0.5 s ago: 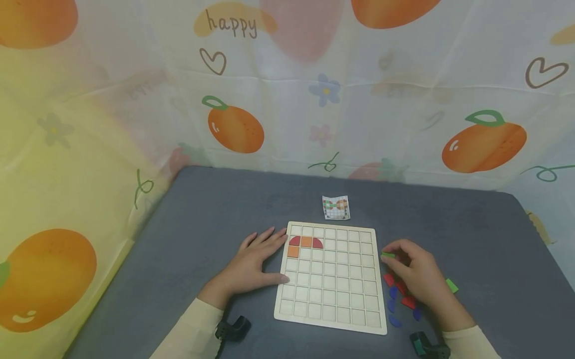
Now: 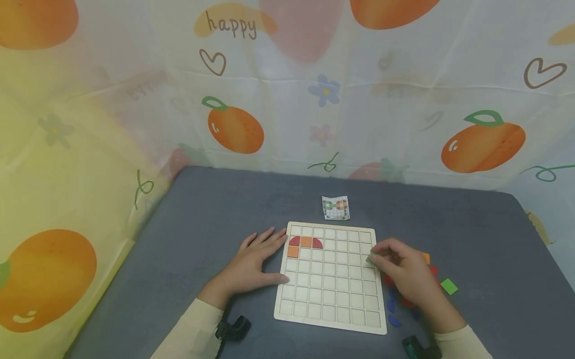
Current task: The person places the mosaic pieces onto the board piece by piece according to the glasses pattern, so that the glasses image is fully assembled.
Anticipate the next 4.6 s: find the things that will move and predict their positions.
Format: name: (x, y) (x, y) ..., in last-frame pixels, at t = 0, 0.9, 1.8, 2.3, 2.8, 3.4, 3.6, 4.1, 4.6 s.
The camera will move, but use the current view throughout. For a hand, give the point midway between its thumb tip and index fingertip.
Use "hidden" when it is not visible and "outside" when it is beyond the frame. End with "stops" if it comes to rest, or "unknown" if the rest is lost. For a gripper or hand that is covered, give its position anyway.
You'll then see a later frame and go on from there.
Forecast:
green square tile: (370, 259) (330, 253) (317, 254) stops
right hand: (364, 254) (325, 249) (314, 250) (313, 247) (321, 237) (348, 235) (359, 235) (389, 232) (412, 233)

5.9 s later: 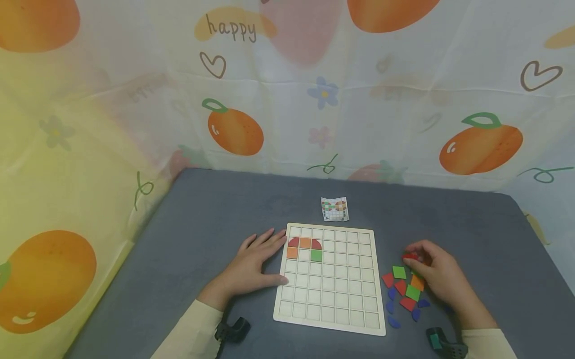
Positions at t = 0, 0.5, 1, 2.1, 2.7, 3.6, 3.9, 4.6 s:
red quarter-circle tile: (411, 256) (411, 245) (385, 255) (318, 266) (293, 268) stops
right hand: (397, 255) (397, 245) (372, 254) (311, 264) (289, 264) (287, 262) (287, 262) (296, 245)

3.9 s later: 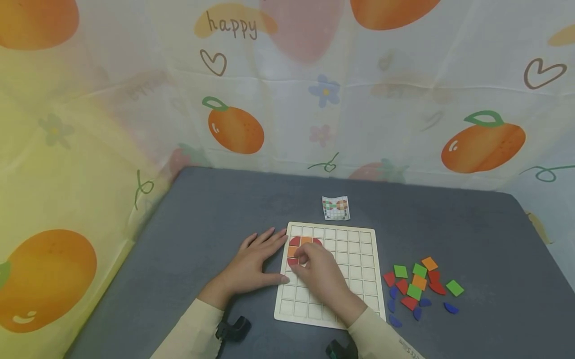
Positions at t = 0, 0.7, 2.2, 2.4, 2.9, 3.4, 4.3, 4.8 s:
green square tile: (401, 271) (401, 271) (401, 271) (401, 271) (401, 271) (401, 271) (404, 266) (400, 258)
right hand: (288, 261) (297, 244) (385, 236) (397, 234) (405, 241) (387, 261) (389, 264) (388, 257)

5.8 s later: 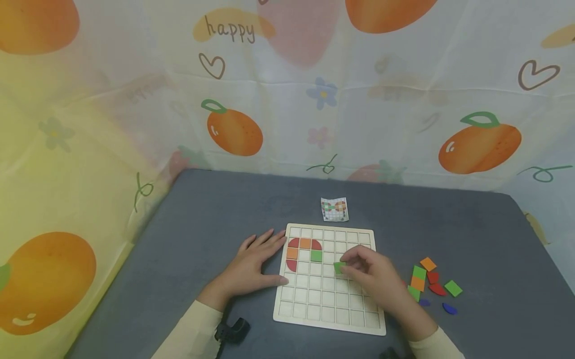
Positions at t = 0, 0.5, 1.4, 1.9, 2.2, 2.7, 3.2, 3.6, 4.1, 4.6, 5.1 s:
green square tile: (340, 268) (316, 268) (303, 267) stops
right hand: (334, 264) (312, 264) (300, 261) (299, 256) (306, 248) (355, 236) (390, 239) (389, 250) (379, 268) (378, 277) (380, 275)

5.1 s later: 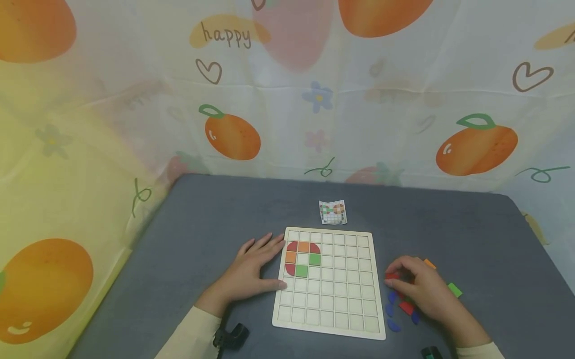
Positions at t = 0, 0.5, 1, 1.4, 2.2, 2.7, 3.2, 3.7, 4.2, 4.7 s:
red quarter-circle tile: (392, 276) (389, 266) (360, 271) (338, 269) (315, 272) stops
right hand: (379, 278) (375, 268) (353, 270) (331, 267) (307, 270) (308, 269) (308, 267) (310, 261) (337, 251) (383, 244)

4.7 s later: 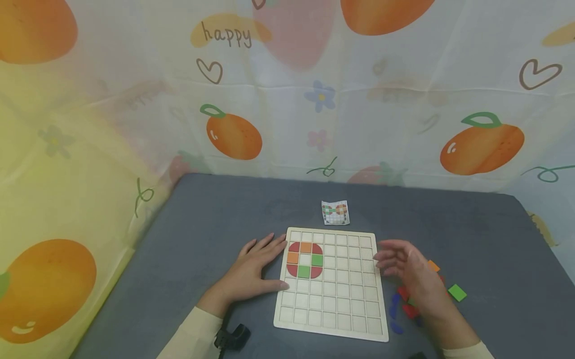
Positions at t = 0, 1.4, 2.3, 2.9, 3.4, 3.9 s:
orange square tile: (433, 266) (430, 267) (414, 257) (373, 265) (348, 260) (331, 261)
right hand: (386, 245) (416, 258) (405, 253) (365, 259) (341, 254) (326, 256)

